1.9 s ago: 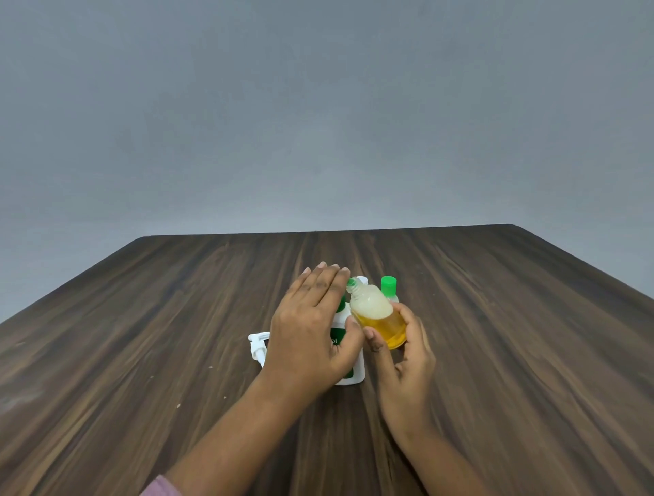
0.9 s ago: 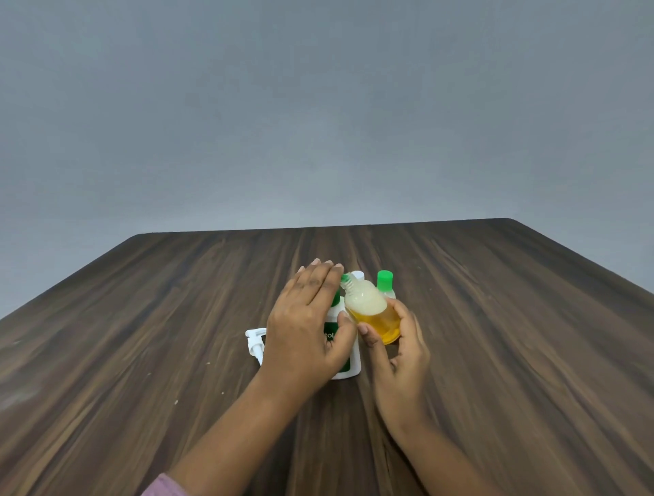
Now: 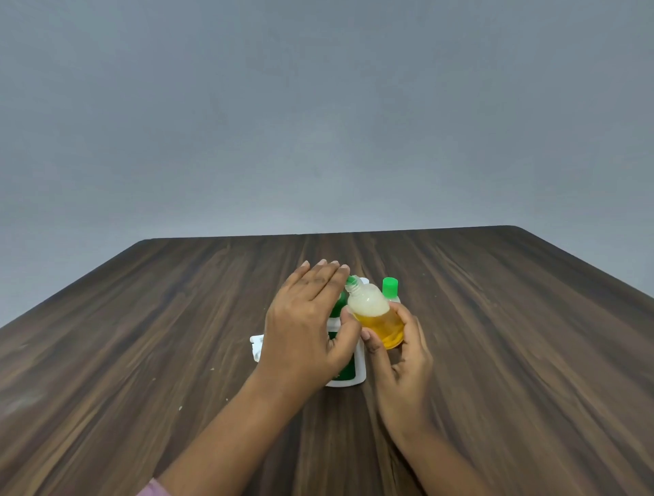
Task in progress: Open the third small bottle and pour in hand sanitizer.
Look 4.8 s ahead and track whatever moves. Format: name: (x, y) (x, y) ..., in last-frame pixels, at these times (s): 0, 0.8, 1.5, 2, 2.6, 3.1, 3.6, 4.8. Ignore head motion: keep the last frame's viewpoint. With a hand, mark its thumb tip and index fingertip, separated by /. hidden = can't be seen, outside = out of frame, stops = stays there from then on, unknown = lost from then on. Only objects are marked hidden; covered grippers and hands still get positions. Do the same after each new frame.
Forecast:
white Dettol pump bottle: (339, 345) (339, 345) (338, 345) (338, 344) (337, 342) (337, 342) (330, 334) (330, 334)
small round clear bottle: (376, 316) (380, 320) (377, 317) (377, 317) (375, 317) (376, 319) (381, 347) (326, 407)
white pump cap with tube: (256, 350) (256, 350) (256, 350) (256, 350) (256, 350) (256, 350) (256, 350) (249, 284)
left hand: (347, 307)/(343, 270) (352, 317)/(345, 276) (352, 311)/(346, 270) (349, 312)/(344, 270) (347, 310)/(343, 267) (352, 317)/(344, 267) (327, 291)/(325, 248) (267, 284)/(224, 243)
right hand: (370, 327)/(381, 299) (370, 327)/(384, 302) (370, 327)/(382, 299) (371, 327)/(383, 300) (369, 326)/(379, 299) (370, 324)/(379, 300) (366, 363)/(387, 338) (309, 434)/(329, 393)

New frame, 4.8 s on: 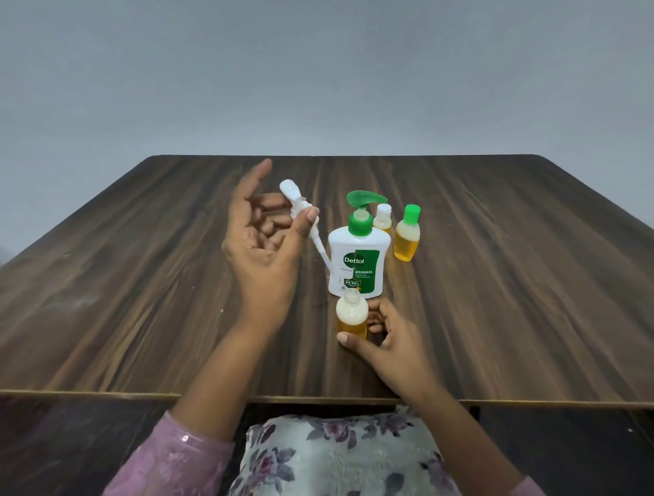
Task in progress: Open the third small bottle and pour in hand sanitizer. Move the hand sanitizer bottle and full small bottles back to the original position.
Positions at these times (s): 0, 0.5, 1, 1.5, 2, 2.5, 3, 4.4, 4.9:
small round clear bottle: (352, 316) (353, 316) (356, 318) (355, 318) (353, 317) (355, 318) (355, 321) (447, 264) (443, 245)
white pump cap with tube: (301, 209) (333, 239) (357, 284) (355, 283) (358, 285) (361, 287) (356, 288) (458, 234) (454, 217)
left hand: (310, 209)/(268, 167) (339, 242)/(309, 202) (362, 292)/(338, 252) (360, 296)/(337, 253) (351, 295)/(322, 254) (368, 303)/(338, 260) (371, 308)/(344, 268) (328, 289)/(307, 260) (352, 290)/(332, 248)
right hand: (338, 336)/(354, 306) (338, 336)/(354, 305) (340, 334)/(351, 300) (340, 332)/(351, 299) (338, 333)/(351, 299) (342, 332)/(351, 300) (343, 336)/(350, 308) (435, 275)/(446, 266) (435, 260)/(463, 240)

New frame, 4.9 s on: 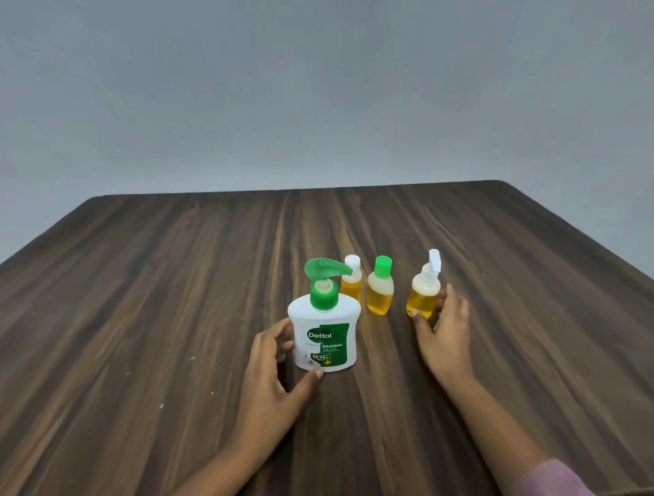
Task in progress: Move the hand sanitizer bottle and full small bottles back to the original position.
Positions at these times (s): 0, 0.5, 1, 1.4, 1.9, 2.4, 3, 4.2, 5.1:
white Dettol pump bottle: (324, 327) (324, 327) (319, 312) (273, 261) (294, 196) (309, 164) stops
small bottle with white cap: (352, 280) (352, 280) (352, 280) (352, 280) (352, 280) hidden hidden (346, 264) (343, 176)
left hand: (321, 371)/(296, 319) (314, 354)/(286, 311) (300, 316)/(302, 292) (259, 258)/(259, 240) (282, 205)/(281, 186) (299, 172)/(295, 157) (303, 180)/(291, 175) (345, 282)/(346, 264) (337, 193)/(337, 184)
right hand: (413, 312)/(440, 287) (366, 358)/(373, 318) (337, 329)/(337, 298) (295, 272)/(293, 267) (306, 200)/(307, 193) (317, 168)/(322, 158) (323, 173)/(331, 159) (349, 255)/(350, 261) (342, 185)/(347, 178)

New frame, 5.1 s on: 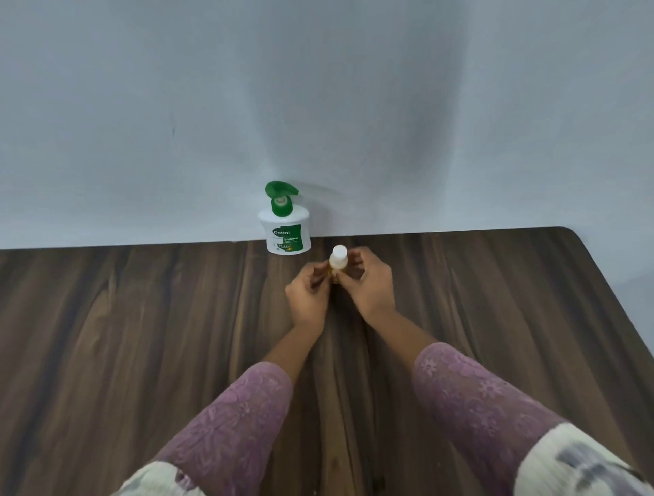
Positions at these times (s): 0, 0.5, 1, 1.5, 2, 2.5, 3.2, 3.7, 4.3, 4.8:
small bottle with white cap: (338, 263) (338, 227) stops
small bottle with green cap: outside outside outside outside outside (378, 418) (379, 240) (379, 223) stops
left hand: (327, 280)/(328, 266) (329, 256)/(326, 231) (311, 376)/(323, 352) outside outside (372, 430)/(368, 414) (361, 252)/(365, 234) (368, 248)/(365, 218) (363, 476)/(383, 426) outside
right hand: (335, 275)/(343, 259) (335, 239)/(346, 226) (366, 365)/(361, 353) outside outside (376, 432)/(370, 403) (384, 254)/(393, 240) (387, 241)/(395, 227) (441, 414)/(425, 385) outside

